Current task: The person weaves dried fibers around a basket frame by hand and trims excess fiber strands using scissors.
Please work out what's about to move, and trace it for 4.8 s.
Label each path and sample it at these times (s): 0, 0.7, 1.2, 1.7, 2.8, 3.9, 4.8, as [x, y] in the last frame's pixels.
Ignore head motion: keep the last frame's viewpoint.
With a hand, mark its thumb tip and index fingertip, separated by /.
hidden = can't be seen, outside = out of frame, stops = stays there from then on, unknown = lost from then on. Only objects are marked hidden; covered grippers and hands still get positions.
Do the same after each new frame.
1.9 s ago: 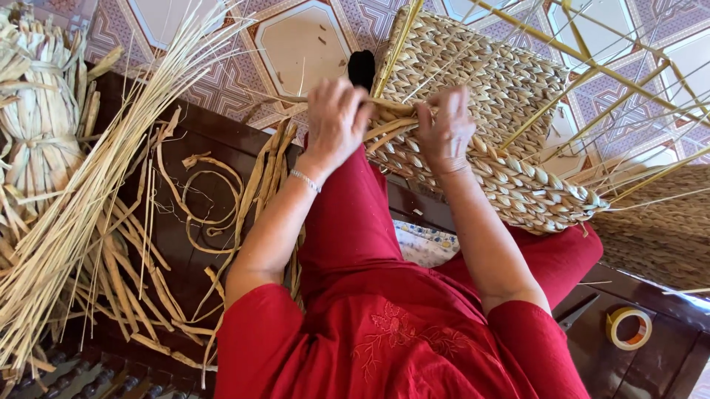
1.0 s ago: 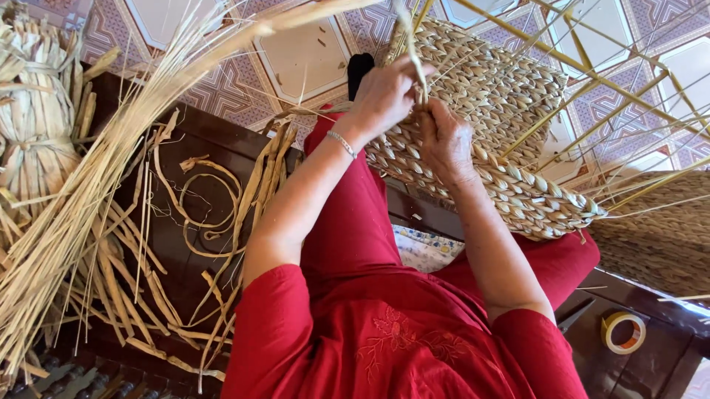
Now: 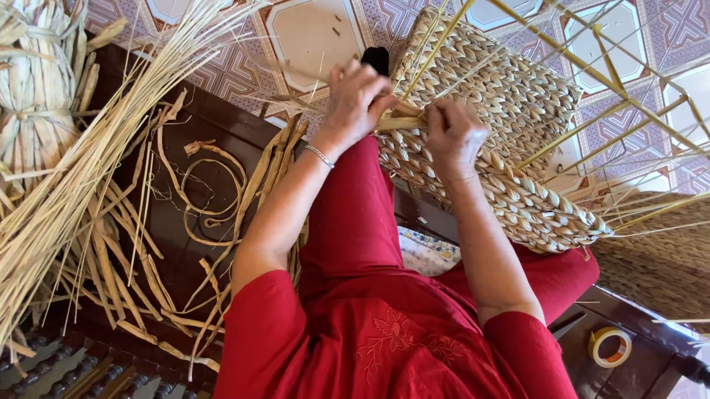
woven basket with yellow wire frame: [497, 124] [494, 142] [499, 140] [498, 137] [502, 136] stops
dried water hyacinth strand: [399, 109] [388, 50] [459, 51] [519, 26] [404, 63] [443, 272] [480, 239]
dried water hyacinth strand: [397, 124] [297, 52] [316, 102] [329, 98] [369, 109] [360, 109] [379, 70]
left hand: [401, 101]/[389, 93] [419, 105]/[418, 103] [406, 115]/[417, 113] [398, 92]/[406, 74] [373, 73]/[375, 75] [424, 203]/[438, 194] [402, 116]/[402, 101]
right hand: [434, 102]/[436, 104] [427, 113]/[430, 103] [417, 110]/[423, 106] [416, 114]/[428, 94] [432, 113]/[433, 95] [424, 121]/[418, 129] [448, 128]/[448, 133]

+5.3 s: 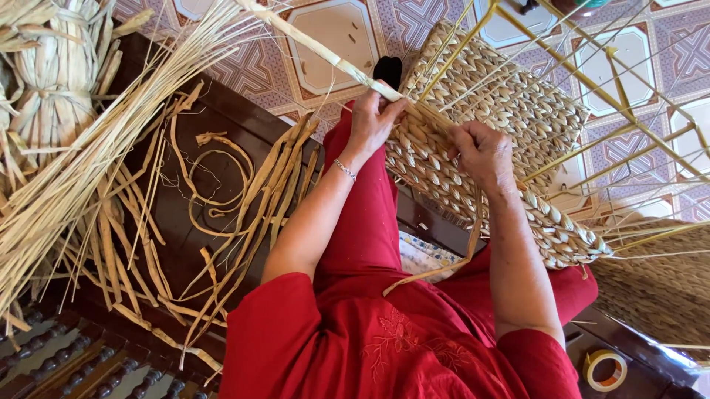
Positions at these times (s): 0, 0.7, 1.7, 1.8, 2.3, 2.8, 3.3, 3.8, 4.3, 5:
woven basket with yellow wire frame: [505, 142] [498, 135] [496, 133] [495, 136] [490, 132] [496, 137] [502, 134] [506, 144] [509, 144] [510, 139]
dried water hyacinth strand: [475, 235] [425, 253] [421, 210] [420, 212] [418, 213] [429, 244] [486, 127] [584, 136] [517, 156] [464, 143]
dried water hyacinth strand: [327, 55] [412, 48] [473, 77] [480, 80] [452, 198] [432, 137] [462, 189] [458, 198] [448, 194] [454, 186]
left hand: [405, 101]/[396, 98] [415, 100]/[417, 105] [414, 104]/[422, 103] [410, 101]/[420, 103] [409, 99]/[414, 106] [413, 95]/[414, 86] [421, 98]/[427, 78] [441, 129]/[441, 117] [448, 108]/[448, 102] [446, 90]/[456, 60]
right hand: [454, 128]/[451, 139] [384, 153]/[393, 154] [420, 97]/[414, 98] [415, 117]/[400, 111] [467, 218]/[456, 198] [408, 169]/[412, 163] [504, 129]/[512, 147] [508, 97]/[511, 109] [519, 160]/[526, 160] [450, 164]/[466, 149]

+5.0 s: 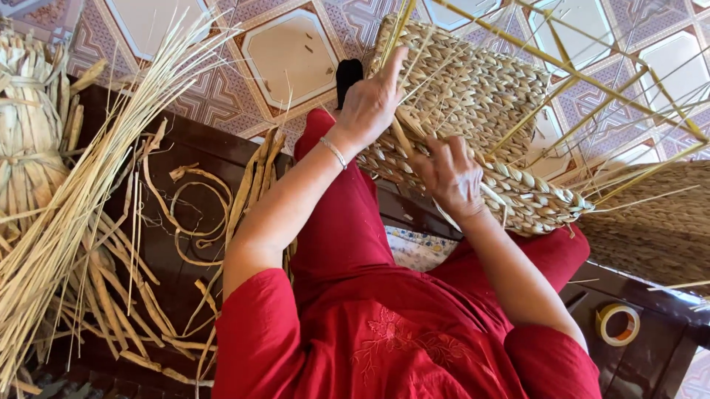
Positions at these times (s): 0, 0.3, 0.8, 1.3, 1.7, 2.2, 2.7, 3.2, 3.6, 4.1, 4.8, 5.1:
dried water hyacinth strand: [427, 133] [426, 142] [448, 199] [491, 244] [480, 230] [460, 168] [567, 173] [499, 160] [470, 145] [444, 150] [498, 231] [470, 221]
dried water hyacinth strand: [427, 177] [448, 159] [534, 144] [523, 171] [448, 161] [444, 187] [441, 213] [430, 223] [437, 216] [444, 223] [582, 150] [521, 149]
left hand: [400, 83]/[401, 53] [410, 100]/[416, 97] [421, 135]/[400, 124] [393, 122]/[393, 122] [410, 85]/[409, 73] [420, 119]/[417, 122] [424, 136]/[426, 126] [436, 132]/[420, 130] [419, 125]/[419, 117] [422, 103]/[440, 93] [419, 155]/[440, 136] [444, 128]/[446, 112]
right hand: [417, 157]/[430, 139] [435, 155]/[443, 153] [470, 130]/[486, 138] [429, 122]/[452, 127] [463, 185]/[466, 188] [475, 168]/[477, 166] [479, 124]/[483, 123] [493, 150]/[487, 167] [465, 154]/[475, 140] [431, 168]/[440, 169] [485, 125]/[480, 122] [506, 146]/[513, 160]

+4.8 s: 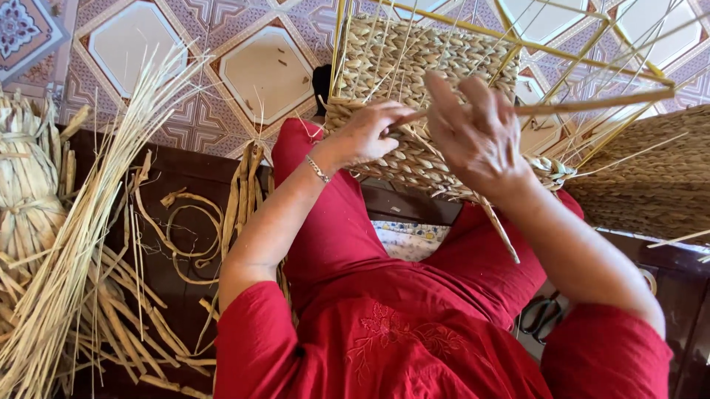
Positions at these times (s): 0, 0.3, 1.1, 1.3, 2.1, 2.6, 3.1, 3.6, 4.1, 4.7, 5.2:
woven basket with yellow wire frame: [435, 105] [431, 102] [441, 104] [439, 102] [443, 106] [427, 99] [410, 101] [408, 103] [422, 105] [429, 104] [442, 105]
dried water hyacinth strand: [483, 205] [453, 199] [452, 159] [465, 155] [489, 158] [443, 140] [440, 130] [444, 133] hidden hidden hidden
dried water hyacinth strand: [544, 109] [488, 119] [422, 127] [424, 143] [432, 203] [431, 202] [412, 187] [412, 187] [425, 221] [420, 192] [420, 202]
thin dried fiber strand: hidden hidden hidden hidden hidden hidden [233, 217] [242, 220] [383, 144] [502, 256] [313, 264]
left hand: [392, 144]/[409, 121] [410, 113]/[409, 97] [409, 97]/[414, 74] [412, 104]/[415, 105] [419, 119]/[414, 114] [403, 98]/[402, 86] [237, 140]/[235, 138] [224, 165]/[226, 163] [363, 161]/[368, 159] [398, 120]/[397, 112] [393, 136]/[391, 134]
right hand: [438, 102]/[434, 100] [474, 119]/[485, 132] [433, 154]/[433, 136] [460, 147]/[458, 145] [465, 130]/[468, 124] [441, 141]/[456, 141] [452, 131]/[464, 133] [458, 130]/[467, 136] [388, 148]/[376, 137] [583, 156]/[586, 150] [410, 127]/[421, 129]

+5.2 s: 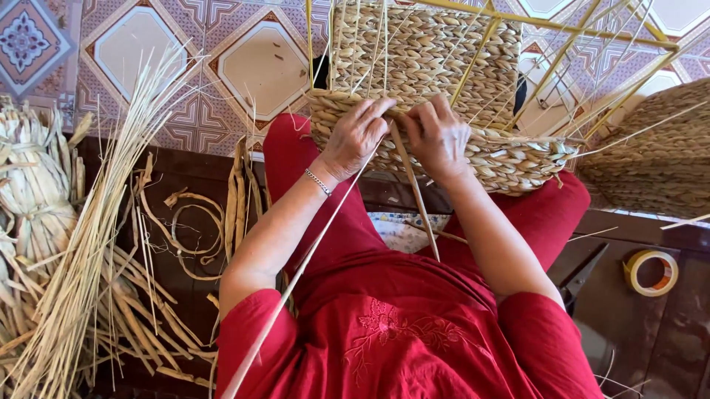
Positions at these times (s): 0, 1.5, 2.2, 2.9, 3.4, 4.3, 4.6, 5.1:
dried water hyacinth strand: [416, 191] [473, 196] [454, 198] [493, 118] [471, 174] [451, 145] [465, 130] [458, 55]
thin dried fiber strand: [311, 255] [461, 113] [484, 184] [477, 120] [486, 121] [537, 146] [538, 156] [541, 173]
left hand: [384, 124]/[382, 123] [418, 112]/[427, 95] [406, 87]/[408, 76] [409, 114]/[430, 103] [435, 107]/[427, 113] [428, 84]/[445, 69] [421, 125]/[432, 120] [431, 104]/[429, 98]
right hand: [402, 115]/[413, 116] [476, 116]/[483, 118] [447, 147]/[460, 131] [526, 127]/[522, 122] [517, 126]/[525, 126] [456, 169]/[473, 138] [480, 136]/[506, 137] [468, 109]/[472, 91]

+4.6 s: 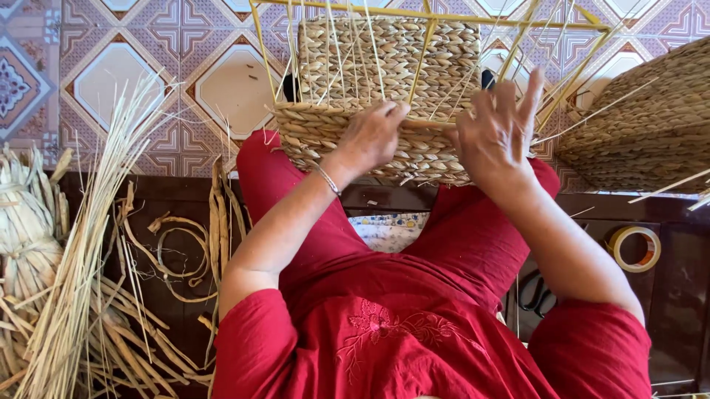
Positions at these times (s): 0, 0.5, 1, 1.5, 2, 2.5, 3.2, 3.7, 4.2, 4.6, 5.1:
dried water hyacinth strand: [433, 125] [417, 55] [425, 88] [440, 146] [456, 149] [438, 171] [437, 172] [431, 168] [426, 153] [433, 138] [420, 87]
thin dried fiber strand: [499, 141] [503, 157] [499, 155] [501, 155] [488, 175] [558, 126] [474, 134] [526, 153] [524, 157] [519, 173] [519, 177]
left hand: [390, 126]/[399, 120] [396, 105]/[394, 99] [410, 105]/[397, 122] [412, 102]/[402, 112] [412, 111]/[408, 114] [420, 139]/[421, 124] [422, 134]/[413, 129] [414, 118]/[410, 115] [407, 105]/[405, 98] [423, 105]/[424, 105] [418, 107]/[410, 91]
right hand: [443, 130]/[467, 127] [425, 105]/[425, 88] [424, 88]/[425, 84] [438, 147]/[447, 146] [443, 177]/[449, 166] [501, 104]/[493, 102] [484, 146]/[495, 137] [566, 162]/[576, 152] [427, 124]/[446, 124] [434, 146]/[441, 138] [440, 125]/[438, 109]

